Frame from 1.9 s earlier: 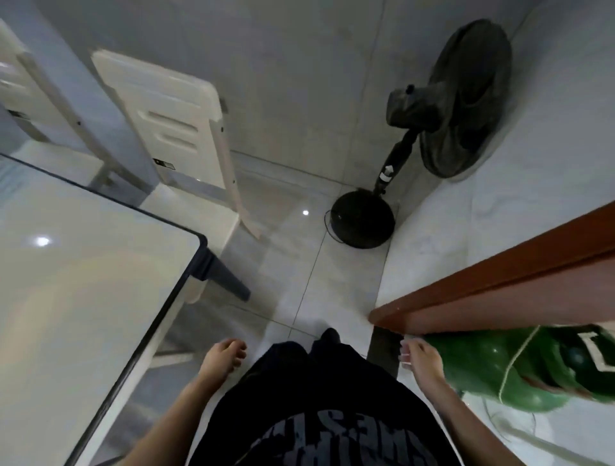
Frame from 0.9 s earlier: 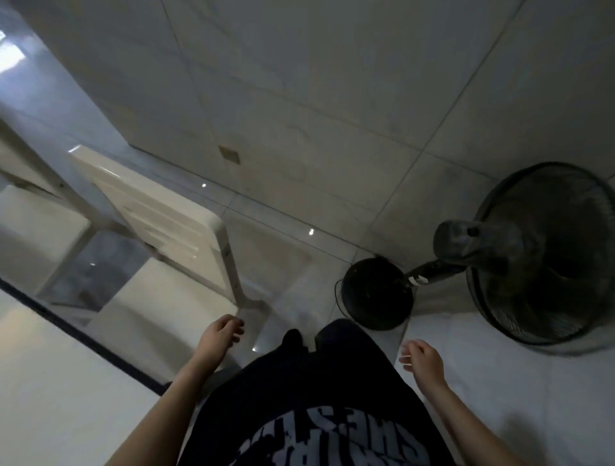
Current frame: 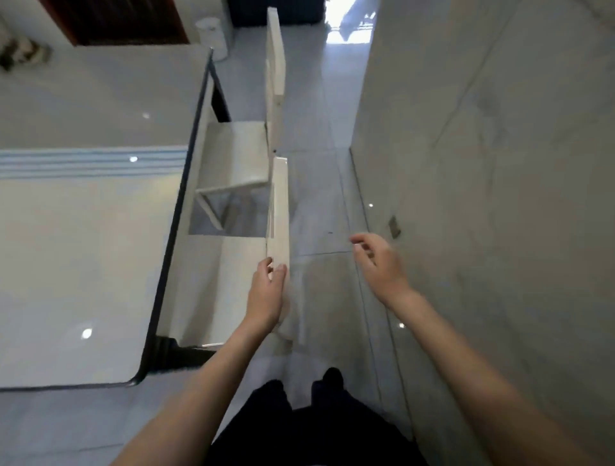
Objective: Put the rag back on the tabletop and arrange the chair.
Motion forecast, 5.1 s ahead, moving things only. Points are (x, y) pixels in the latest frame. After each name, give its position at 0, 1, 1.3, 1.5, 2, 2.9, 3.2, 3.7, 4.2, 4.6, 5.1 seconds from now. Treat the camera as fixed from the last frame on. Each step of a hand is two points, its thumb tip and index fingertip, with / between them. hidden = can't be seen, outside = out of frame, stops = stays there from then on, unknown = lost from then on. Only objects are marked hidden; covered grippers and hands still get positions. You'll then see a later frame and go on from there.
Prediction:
white dining chair: (264, 264) (244, 254) (232, 249) (230, 249) (223, 259) (199, 246) stops
left hand: (283, 264)/(275, 260) (252, 261)/(245, 252) (231, 258)/(225, 249) (233, 248)/(222, 245) (191, 255)/(218, 269) (144, 245)/(169, 255) (142, 243)/(168, 253) (151, 219)/(155, 216) (242, 185)/(246, 188) (282, 185)/(287, 187) (283, 163)/(291, 161)
right hand: (355, 247)/(349, 245) (234, 200)/(245, 209) (213, 201)/(227, 210) (213, 204)/(229, 212) (218, 184)/(237, 182) (174, 166)/(193, 165) (170, 165)/(188, 169) (190, 157)/(187, 162) (344, 182)/(338, 184) (397, 181)/(394, 187) (387, 139)/(381, 140)

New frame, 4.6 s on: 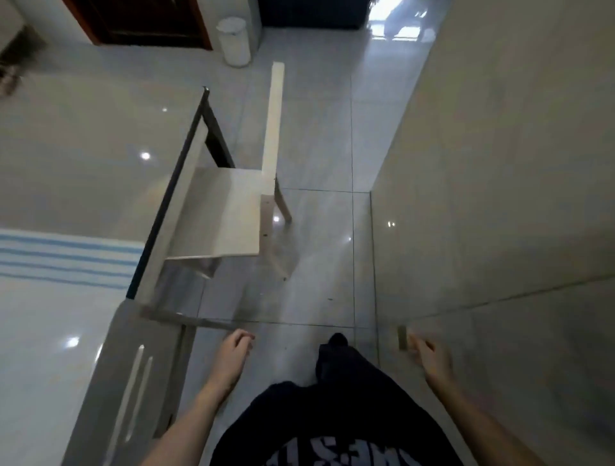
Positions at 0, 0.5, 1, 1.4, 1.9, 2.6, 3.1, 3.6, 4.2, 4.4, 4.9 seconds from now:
white dining chair: (250, 202) (250, 202) (250, 202) (250, 202) (249, 191) (233, 183) (225, 187) (210, 183) stops
left hand: (250, 339)/(255, 344) (260, 293)/(271, 293) (245, 183)/(256, 180) (250, 120)/(261, 128) (261, 134)/(274, 151) (222, 124)/(235, 146) (198, 144)/(209, 161) (168, 144)/(184, 156) (164, 147)/(180, 163) (165, 143)/(180, 161) (166, 130)/(177, 140)
right hand: (414, 339)/(408, 346) (410, 256)/(402, 258) (385, 156)/(378, 159) (293, 54)/(286, 54) (266, 78)/(275, 87) (231, 77)/(243, 82) (216, 87)/(232, 91) (191, 83)/(207, 87) (191, 89)/(207, 93) (191, 88)/(206, 95) (226, 80)/(217, 83)

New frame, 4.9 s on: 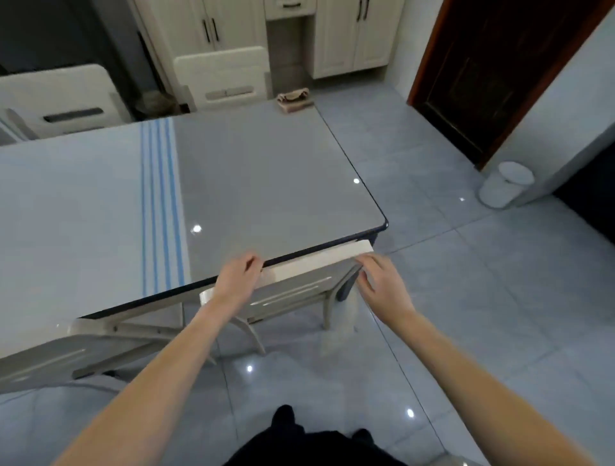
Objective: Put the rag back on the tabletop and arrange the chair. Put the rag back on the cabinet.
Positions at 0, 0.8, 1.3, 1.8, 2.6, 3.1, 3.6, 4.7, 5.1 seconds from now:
folded brown rag: (295, 100) (295, 100) (295, 100) (295, 100) (295, 100) (295, 100) (295, 100) (297, 103) (313, 70)
left hand: (259, 261)/(262, 270) (321, 389)/(326, 400) (367, 296)/(372, 303) (416, 223)/(418, 230) (402, 149)/(406, 150) (378, 95)/(383, 96) (349, 91)/(353, 89) (316, 124)/(309, 132) (306, 102)/(305, 102)
right hand: (362, 271)/(357, 261) (511, 416)/(503, 415) (522, 327)/(515, 329) (543, 273)/(536, 276) (466, 133)/(463, 132) (443, 98)/(439, 101) (389, 61)/(388, 60) (294, 102)/(291, 103) (310, 72)/(311, 72)

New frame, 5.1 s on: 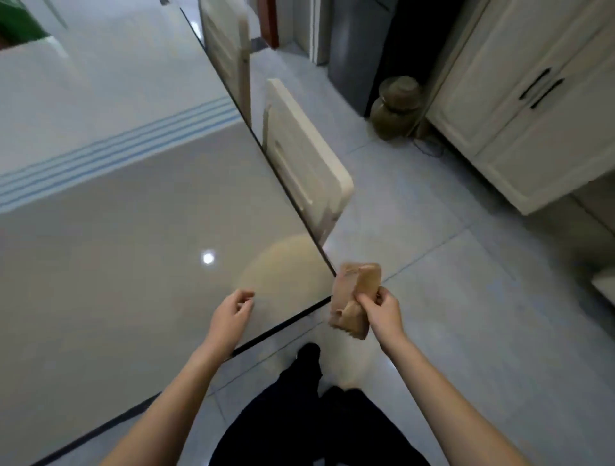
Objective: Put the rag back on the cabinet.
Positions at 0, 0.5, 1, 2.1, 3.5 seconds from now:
folded brown rag: (354, 298) outside (562, 421) outside outside
left hand: (252, 301)/(258, 299) (391, 341)/(391, 344) (427, 307)/(432, 311) outside outside
right hand: (356, 293)/(360, 293) (506, 464)/(507, 464) (568, 419)/(567, 420) outside outside

